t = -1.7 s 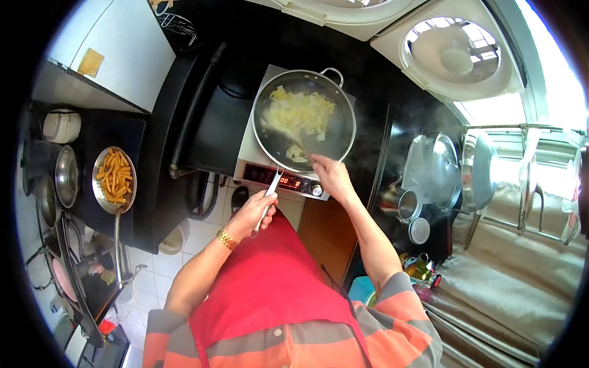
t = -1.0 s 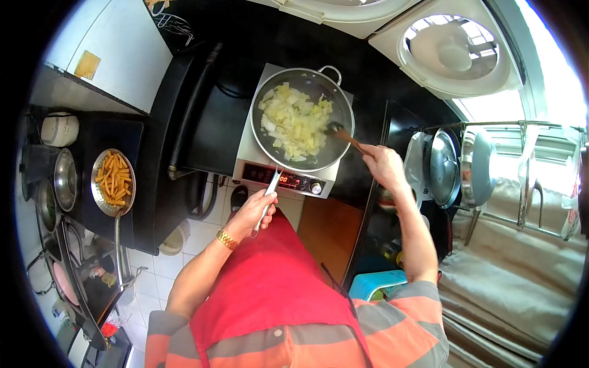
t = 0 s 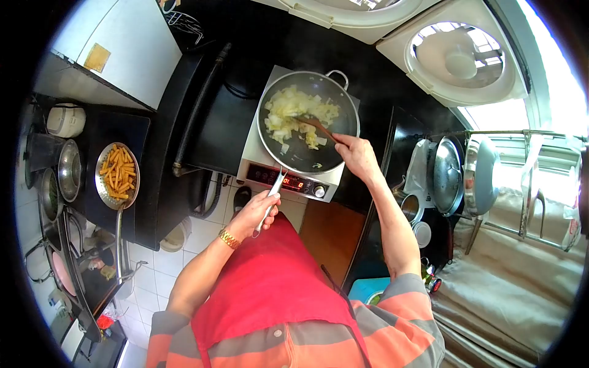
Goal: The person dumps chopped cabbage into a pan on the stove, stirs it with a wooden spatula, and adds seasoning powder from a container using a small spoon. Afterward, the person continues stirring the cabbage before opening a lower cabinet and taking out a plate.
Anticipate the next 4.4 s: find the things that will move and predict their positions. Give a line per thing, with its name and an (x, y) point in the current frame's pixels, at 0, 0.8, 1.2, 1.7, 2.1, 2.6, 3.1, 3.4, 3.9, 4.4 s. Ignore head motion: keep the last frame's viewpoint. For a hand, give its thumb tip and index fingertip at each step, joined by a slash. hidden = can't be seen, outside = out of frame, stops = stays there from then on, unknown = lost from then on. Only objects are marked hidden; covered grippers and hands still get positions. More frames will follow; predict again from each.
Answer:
wooden spatula: (319, 127) (320, 110) (333, 113) (335, 135) (341, 135) (325, 114) (306, 123) (307, 136) (329, 167) (345, 167)
right hand: (337, 145)/(334, 135) (334, 130)/(332, 121) (342, 139)/(343, 129) (344, 155)/(345, 146) (345, 150)/(347, 141) (332, 137)/(330, 128) (325, 141)/(320, 131) (333, 153)/(324, 144) (351, 178)/(343, 171) (369, 173)/(364, 169)

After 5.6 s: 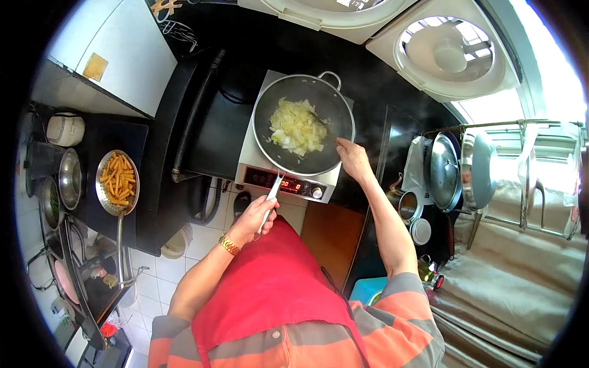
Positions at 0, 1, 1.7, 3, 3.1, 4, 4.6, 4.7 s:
wooden spatula: (326, 127) (332, 134) (327, 157) stops
blue seasoning container with flip lid: hidden hidden hidden (393, 291) (391, 292) (361, 262) (300, 202) (296, 197)
left hand: (274, 199)/(276, 208) (269, 207)/(272, 214) (268, 207)/(272, 217) (318, 270)/(316, 269) (329, 277)/(327, 276) (357, 277)/(346, 268) (278, 216)/(278, 222) (272, 214)/(275, 216)
right hand: (341, 144)/(340, 137) (344, 161)/(347, 144) (329, 183)/(337, 173) (389, 296)/(405, 291) (388, 295)/(405, 291) (354, 270)/(378, 246) (312, 243)/(341, 179) (320, 224)/(342, 177)

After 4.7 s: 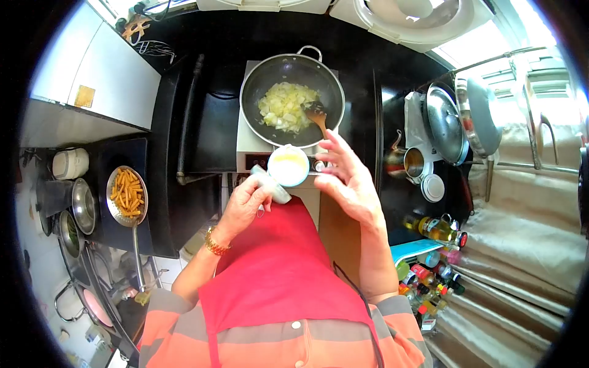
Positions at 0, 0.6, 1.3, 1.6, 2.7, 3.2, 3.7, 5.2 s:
blue seasoning container with flip lid: (288, 167) (283, 162) (281, 151) (279, 148) (285, 150) (372, 210) (420, 267) (417, 264)
small white spoon: hidden (286, 149) (293, 144) (297, 139) (318, 129) hidden hidden hidden
left hand: (266, 187)/(270, 189) (264, 179)/(267, 178) (263, 168)/(265, 168) (262, 164)/(264, 165) (271, 166)/(273, 167) (363, 222)/(362, 222) (429, 274)/(419, 272) (284, 284)/(286, 280)
right hand: (310, 184)/(325, 135) (291, 151)/(291, 145) (303, 142)/(301, 143) (315, 133)/(312, 133) (336, 127)/(334, 128) (407, 225)/(410, 216) (420, 281)/(443, 265) (332, 278)/(332, 273)

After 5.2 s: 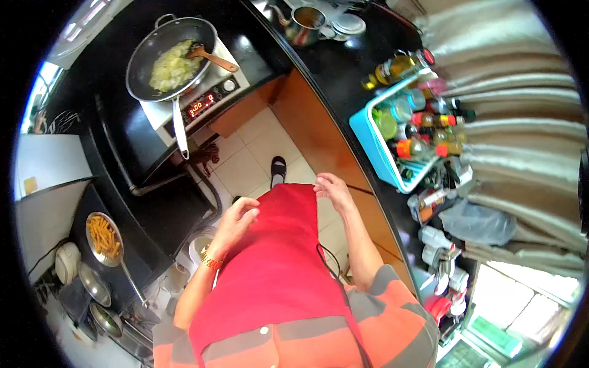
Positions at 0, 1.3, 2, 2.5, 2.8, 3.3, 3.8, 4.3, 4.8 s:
wooden cabinet door: (316, 133) (269, 144) (253, 115) (258, 106) (259, 107) (260, 107) (260, 109) (260, 115) (254, 129)
left hand: (256, 211)/(258, 206) (259, 213)/(249, 197) (212, 194)/(209, 182) (213, 195)/(209, 182) (214, 196)/(210, 186) stops
right hand: (318, 179)/(317, 176) (266, 220)/(266, 212) (310, 81)/(311, 83) (310, 82)/(311, 84) (310, 84)/(310, 85) (311, 86)/(310, 87) (313, 87)/(312, 86) (318, 94)/(315, 89) (304, 145)/(297, 145)

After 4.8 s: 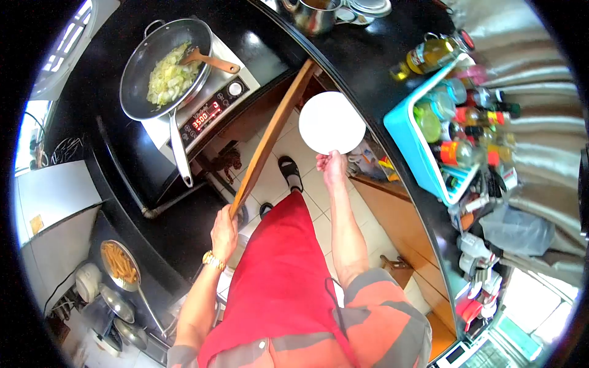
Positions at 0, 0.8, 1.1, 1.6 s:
wooden cabinet door: (271, 138) (299, 159) (341, 184) (370, 192)
white plate: (332, 123) (411, 257) (426, 306) (458, 303)
left hand: (235, 218)/(230, 206) (278, 217)/(271, 210) (329, 220)/(321, 219) (366, 203)/(357, 205)
right hand: (331, 150)/(324, 151) (405, 280)/(408, 274) (414, 316)/(412, 312) (449, 307)/(449, 305)

